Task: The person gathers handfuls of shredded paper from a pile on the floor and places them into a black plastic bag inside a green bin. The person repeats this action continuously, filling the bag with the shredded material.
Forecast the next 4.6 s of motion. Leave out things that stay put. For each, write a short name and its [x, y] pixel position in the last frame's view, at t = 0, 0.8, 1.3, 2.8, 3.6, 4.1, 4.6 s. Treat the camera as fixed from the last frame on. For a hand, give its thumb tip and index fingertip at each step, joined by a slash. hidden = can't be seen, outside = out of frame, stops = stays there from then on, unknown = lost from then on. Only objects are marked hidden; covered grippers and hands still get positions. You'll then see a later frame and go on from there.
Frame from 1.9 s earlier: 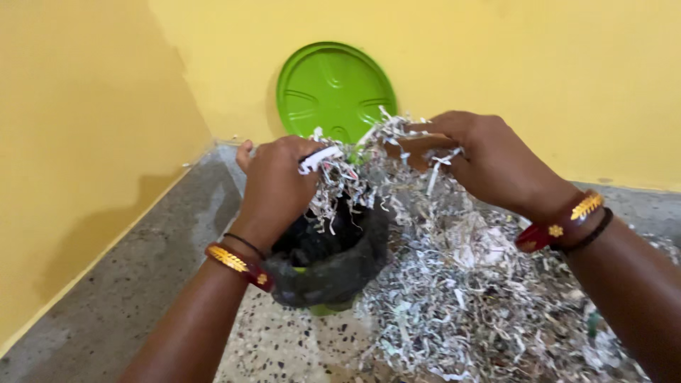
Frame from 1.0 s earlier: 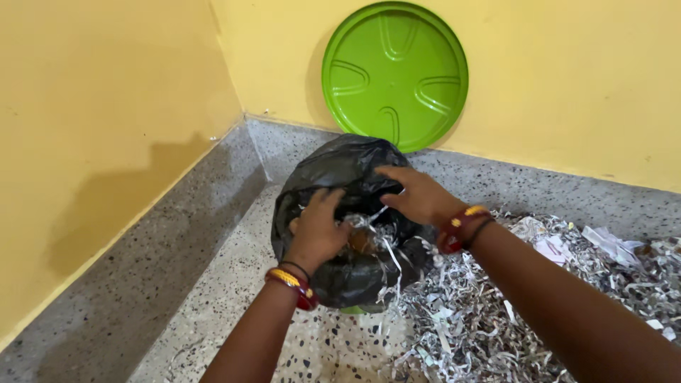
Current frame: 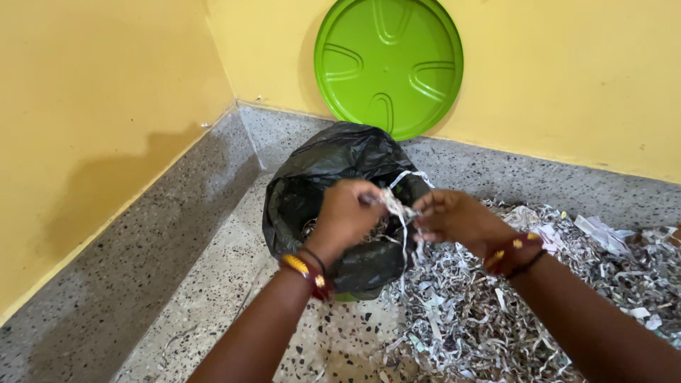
bunch of shredded paper with cardboard scrap: [315, 227] [355, 220] [356, 227] stops
left hand: [385, 204]/[384, 202] [371, 219]/[368, 200] [373, 219]/[364, 190] [553, 322]/[547, 273] [498, 277]/[532, 246] [515, 264]/[536, 245] [517, 259]/[524, 250]
right hand: [419, 222]/[418, 217] [427, 167]/[424, 161] [422, 172]/[421, 166] [599, 353]/[631, 313] [545, 378]/[557, 304] outside/[532, 314] [583, 361]/[555, 318]

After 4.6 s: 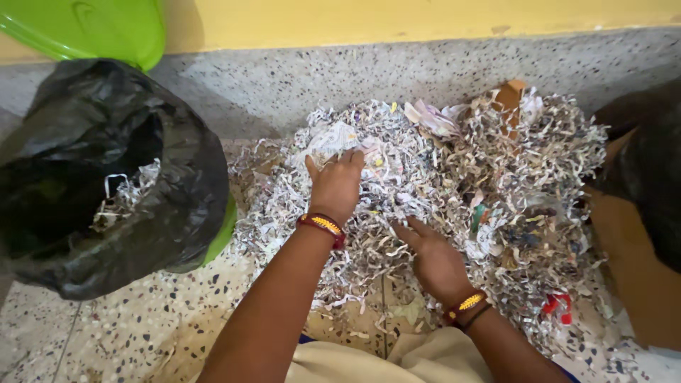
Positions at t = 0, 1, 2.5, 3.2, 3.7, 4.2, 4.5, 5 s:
bunch of shredded paper: [383, 191] [423, 178] outside [124, 194] [126, 195] [120, 203] stops
left hand: [349, 171]/[357, 158] [318, 172]/[333, 127] outside [99, 213]/[61, 168] [100, 217]/[96, 205] [67, 197]/[7, 155] [170, 219]/[112, 151] [358, 248]/[336, 191]
right hand: [426, 257]/[396, 223] [514, 212]/[512, 170] [36, 88]/outside [189, 169]/[183, 124] [173, 156]/[169, 150] [185, 198]/[169, 129] [293, 193]/[295, 122] [453, 243]/[476, 181]

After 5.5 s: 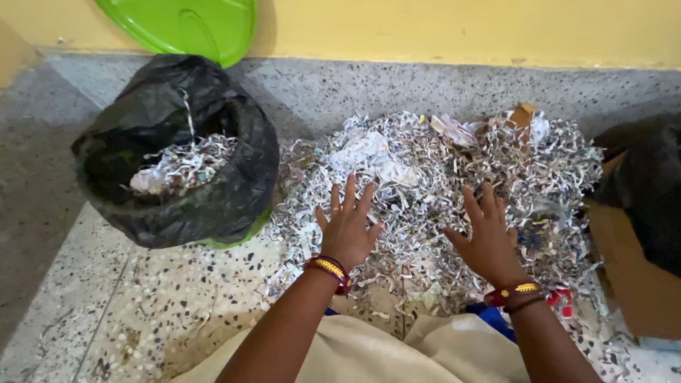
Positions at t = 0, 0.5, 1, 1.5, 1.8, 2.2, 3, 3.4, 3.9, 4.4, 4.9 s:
bunch of shredded paper with crumpled sheet: [383, 168] [383, 168] [383, 168] [410, 212] [407, 229] [417, 213] [286, 143] [105, 55] [134, 122] [135, 167] [172, 163]
left hand: [381, 228]/[371, 185] [383, 221]/[377, 174] [373, 197]/[383, 144] [381, 223]/[400, 190] [372, 229]/[387, 213] [357, 214]/[365, 193] [205, 148]/[206, 116] [8, 83]/outside [79, 116]/[71, 86] [203, 219]/[228, 172] [217, 168]/[224, 166]
right hand: [444, 233]/[465, 189] [435, 234]/[451, 193] [431, 234]/[450, 189] [412, 255]/[423, 203] [432, 241]/[424, 224] [454, 223]/[450, 203] [369, 112]/[354, 84] outside [148, 84]/[148, 75] [247, 166]/[258, 99] [274, 162]/[271, 144]

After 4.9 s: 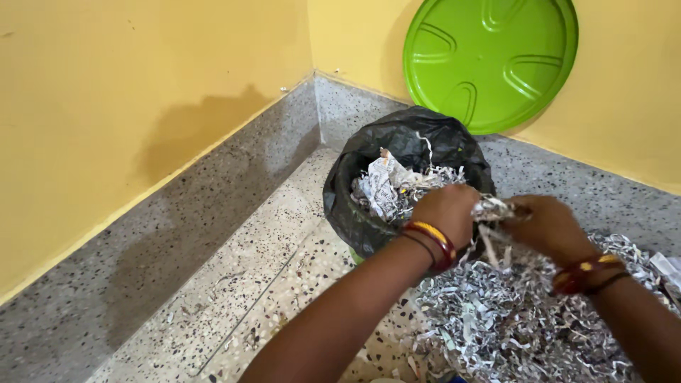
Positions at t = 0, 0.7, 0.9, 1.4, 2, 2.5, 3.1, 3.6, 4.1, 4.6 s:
bunch of shredded paper with crumpled sheet: [420, 191] [437, 189] [421, 192] [425, 196] [434, 192] [428, 194] [430, 186] [401, 201] [403, 209] [429, 211]
left hand: [466, 212]/[469, 213] [420, 178]/[414, 169] [421, 205]/[414, 181] [412, 202]/[398, 167] [407, 206]/[388, 152] [416, 214]/[411, 162] [412, 206]/[388, 152] [412, 237]/[406, 228] [407, 236]/[400, 235] [442, 211]/[424, 161]
right hand: [501, 225]/[500, 208] [451, 166]/[444, 147] [506, 187]/[498, 160] [495, 253]/[497, 259] [451, 139]/[448, 119] [492, 209]/[498, 167] [462, 112]/[455, 110] [421, 233]/[404, 211] [419, 244]/[419, 237] [478, 230]/[485, 182]

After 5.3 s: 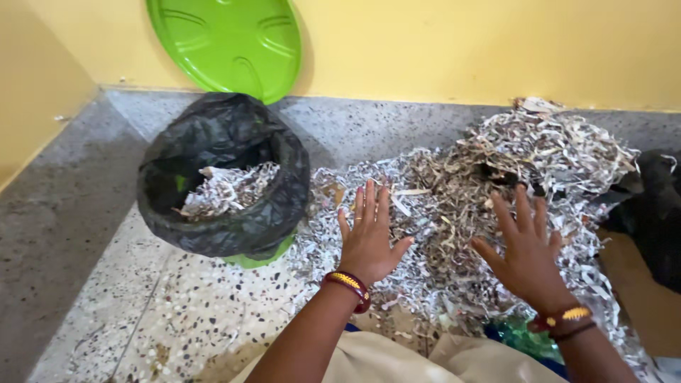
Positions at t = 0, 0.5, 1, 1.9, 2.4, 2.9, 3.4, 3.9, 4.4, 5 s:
tangled bunch of shredded paper: hidden hidden hidden [437, 235] [439, 237] [448, 228] [473, 180] [451, 165] [290, 122] [232, 187]
crumpled black plastic bag: [511, 179] [511, 179] [460, 183] [439, 185] stops
left hand: [411, 242]/[383, 185] [391, 246]/[370, 199] [367, 253]/[336, 219] [418, 233]/[425, 175] [399, 233]/[399, 211] [397, 207]/[400, 193] [399, 158]/[400, 150] [395, 105]/[400, 87] [192, 50]/[200, 39] [209, 192]/[184, 134]
right hand: [472, 244]/[495, 196] [570, 194]/[647, 170] [436, 224]/[451, 192] [497, 281]/[529, 230] [470, 270]/[499, 226] [530, 246]/[522, 226] [589, 152]/[580, 131] [567, 125]/[555, 102] [351, 71]/[337, 47] [253, 157]/[241, 137]

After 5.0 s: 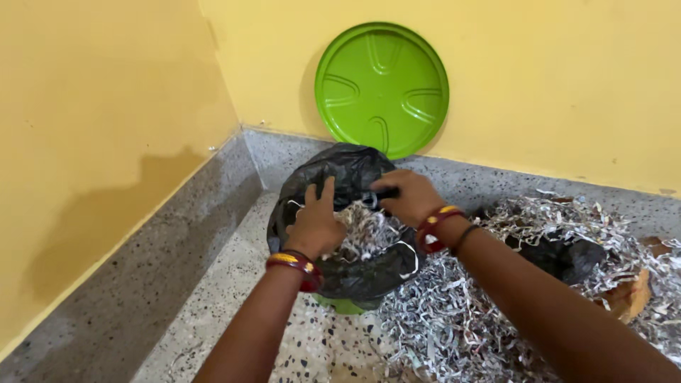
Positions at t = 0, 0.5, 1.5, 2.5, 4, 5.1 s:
tangled bunch of shredded paper: [362, 229] [355, 220] [347, 227] [358, 231] stops
crumpled black plastic bag: [553, 257] [553, 257] [553, 257] [553, 257] [656, 289] [609, 251]
left hand: [344, 230]/[330, 177] [340, 231]/[332, 192] [347, 236]/[331, 221] [347, 232]/[334, 199] [468, 305]/[486, 266] [486, 309]/[485, 264]
right hand: [382, 205]/[374, 186] [391, 258]/[406, 200] [338, 200]/[334, 191] [422, 207]/[419, 206] [658, 365]/[671, 359] [624, 257]/[623, 253]

